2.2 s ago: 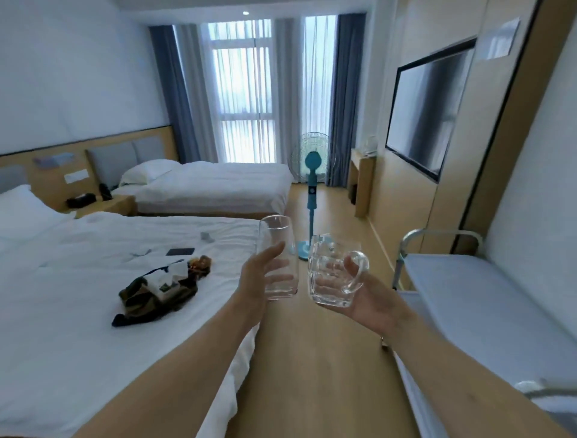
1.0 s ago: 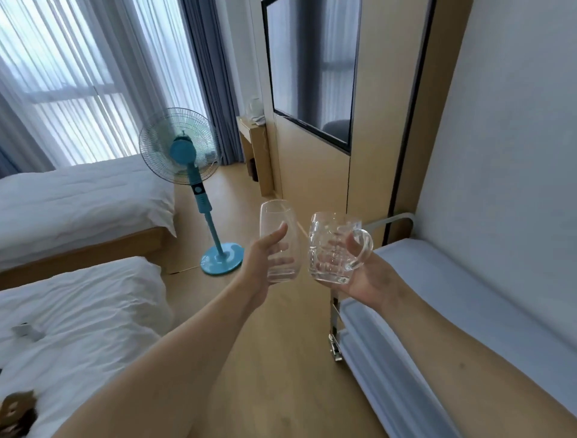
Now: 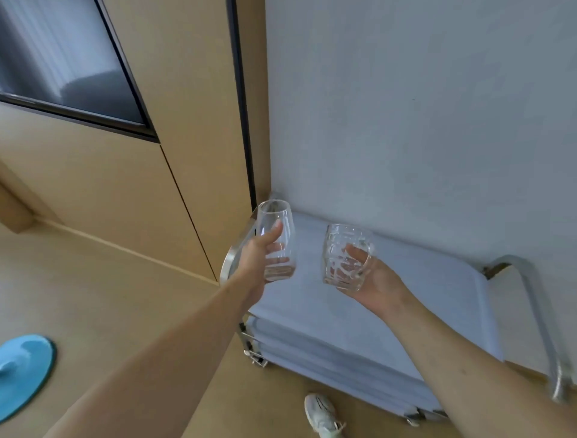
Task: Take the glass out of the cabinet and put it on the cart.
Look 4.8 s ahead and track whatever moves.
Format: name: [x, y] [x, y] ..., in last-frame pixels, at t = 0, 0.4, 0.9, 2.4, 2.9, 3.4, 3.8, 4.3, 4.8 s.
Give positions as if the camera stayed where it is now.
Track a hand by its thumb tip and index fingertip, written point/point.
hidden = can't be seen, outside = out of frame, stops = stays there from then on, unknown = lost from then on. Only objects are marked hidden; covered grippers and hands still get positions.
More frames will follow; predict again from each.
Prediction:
clear glass mug with handle: [346, 257] [332, 233] [312, 223] [294, 216] stops
tall clear glass tumbler: [276, 240] [286, 217] [290, 220] [295, 224] [293, 235] [273, 279] [282, 355] [302, 394] [302, 361]
left hand: [285, 223]/[281, 233] [294, 209]/[279, 215] [298, 225]/[277, 231] [305, 235]/[281, 235] [307, 246]/[283, 239] [296, 287]/[271, 265] [304, 361]/[280, 334] [317, 398]/[295, 369] [315, 362]/[298, 339]
right hand: [343, 257]/[342, 252] [329, 224]/[325, 227] [308, 232]/[313, 213] [316, 229]/[311, 214] [323, 241]/[326, 228] [313, 296]/[324, 283] [323, 365]/[330, 354] [325, 385]/[332, 368] [323, 348]/[329, 335]

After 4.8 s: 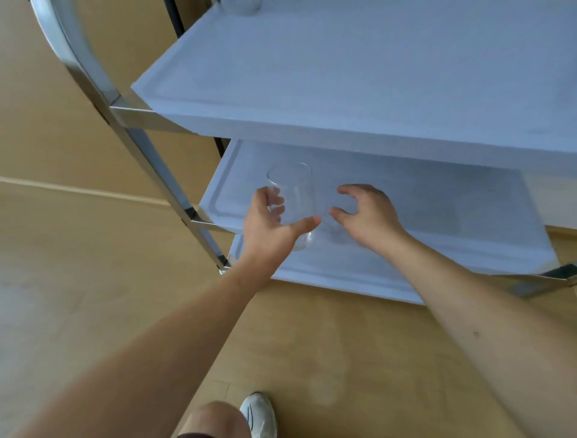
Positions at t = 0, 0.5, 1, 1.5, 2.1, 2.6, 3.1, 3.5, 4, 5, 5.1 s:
tall clear glass tumbler: [293, 204] [274, 192] [274, 171] [266, 145] [253, 112] [251, 98] [252, 104] [252, 114] hidden hidden hidden
left hand: [321, 217]/[283, 193] [297, 195]/[263, 173] [298, 182]/[264, 160] [253, 175]/[247, 174] [252, 175]/[246, 181] [252, 176]/[245, 182] [252, 176]/[246, 180] [253, 177]/[247, 179] [261, 216]/[256, 204] unknown
right hand: [331, 208]/[338, 190] [306, 198]/[313, 175] [272, 199]/[295, 166] [261, 170]/[284, 146] [249, 133]/[273, 115] [248, 122]/[269, 108] [257, 132]/[274, 118] [270, 166]/[284, 152] [286, 225]/[296, 207] unknown

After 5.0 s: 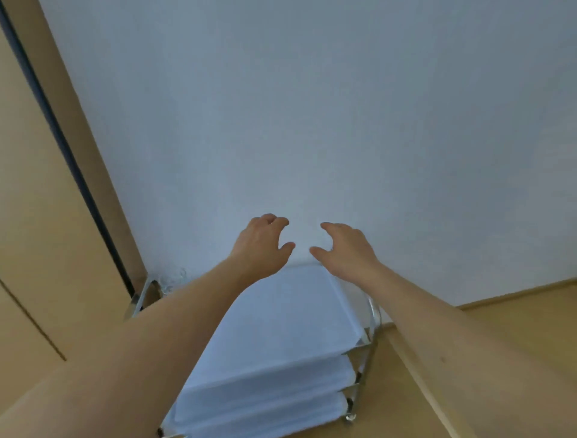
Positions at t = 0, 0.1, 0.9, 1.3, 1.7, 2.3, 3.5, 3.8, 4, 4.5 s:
left hand: [291, 241]/[284, 219] [316, 224]/[310, 201] outside outside outside outside unknown
right hand: [312, 245]/[324, 222] [337, 226]/[352, 203] outside outside outside outside unknown

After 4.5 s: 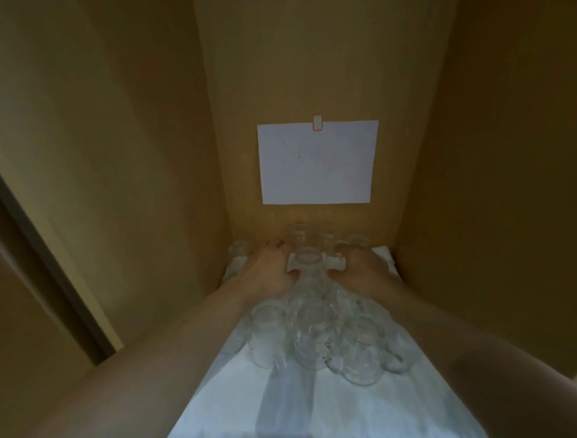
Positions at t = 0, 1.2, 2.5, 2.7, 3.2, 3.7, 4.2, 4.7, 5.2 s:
tall clear glass tumbler: hidden hidden [287, 172] [295, 178] [335, 189] [575, 254] hidden hidden hidden
tall clear glass tumbler: hidden hidden [363, 171] [371, 195] [454, 238] outside hidden hidden hidden
left hand: [299, 267]/[293, 245] [310, 243]/[308, 231] [296, 181]/[258, 156] [314, 209]/[266, 172] [358, 243]/[310, 189] outside/[538, 229] unknown
right hand: [326, 270]/[332, 253] [317, 252]/[320, 235] [343, 202]/[400, 177] [350, 229]/[409, 208] [401, 283]/[514, 240] outside unknown

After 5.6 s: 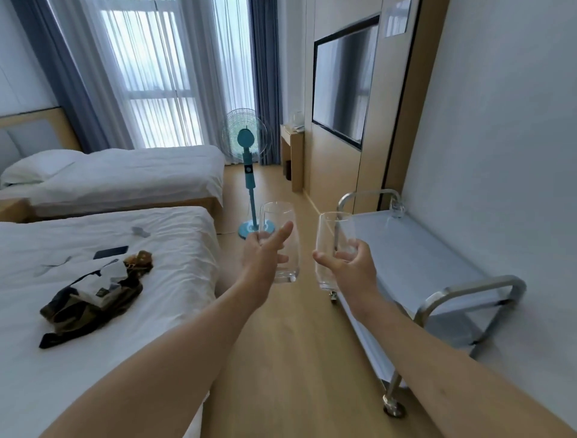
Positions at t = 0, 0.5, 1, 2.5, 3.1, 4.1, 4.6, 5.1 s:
tall clear glass tumbler: [279, 242] [281, 213] [293, 191] [321, 220] [330, 243] [359, 245] stops
tall clear glass tumbler: [334, 250] [317, 216] [324, 189] [330, 218] [339, 242] [359, 253] [363, 253] [371, 250]
left hand: [293, 223]/[277, 233] [290, 197]/[280, 207] [301, 178]/[291, 187] [329, 213]/[322, 223] [337, 239]/[333, 244] [360, 243]/[364, 242] [364, 247]/[366, 239] [363, 248]/[366, 239]
right hand: [313, 251]/[347, 237] [302, 217]/[329, 214] [313, 190]/[330, 192] [325, 226]/[338, 237] [337, 250]/[348, 257] [362, 255]/[377, 259] [365, 256]/[381, 256] [372, 254]/[388, 252]

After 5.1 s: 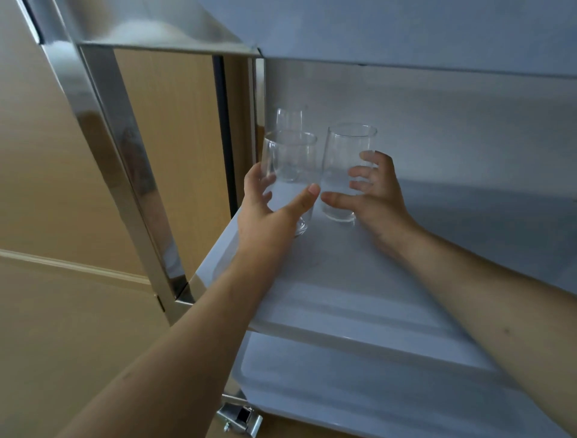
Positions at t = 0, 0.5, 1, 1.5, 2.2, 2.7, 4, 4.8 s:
tall clear glass tumbler: [290, 182] [289, 181] [289, 179] [310, 184] [378, 159] [373, 151] hidden hidden
tall clear glass tumbler: [347, 172] [333, 148] [334, 140] [326, 132] [326, 132] [326, 132] hidden hidden
left hand: [320, 185]/[273, 157] [318, 187]/[275, 156] [320, 185]/[274, 156] [331, 192]/[301, 166] [347, 237]/[329, 215] [348, 238]/[330, 227] [364, 276]/[339, 272] unknown
right hand: [321, 196]/[360, 157] [314, 168]/[344, 145] [310, 165]/[348, 140] [309, 226]/[312, 170] [356, 180]/[386, 147] [351, 168]/[385, 140] [398, 265]/[414, 240] unknown

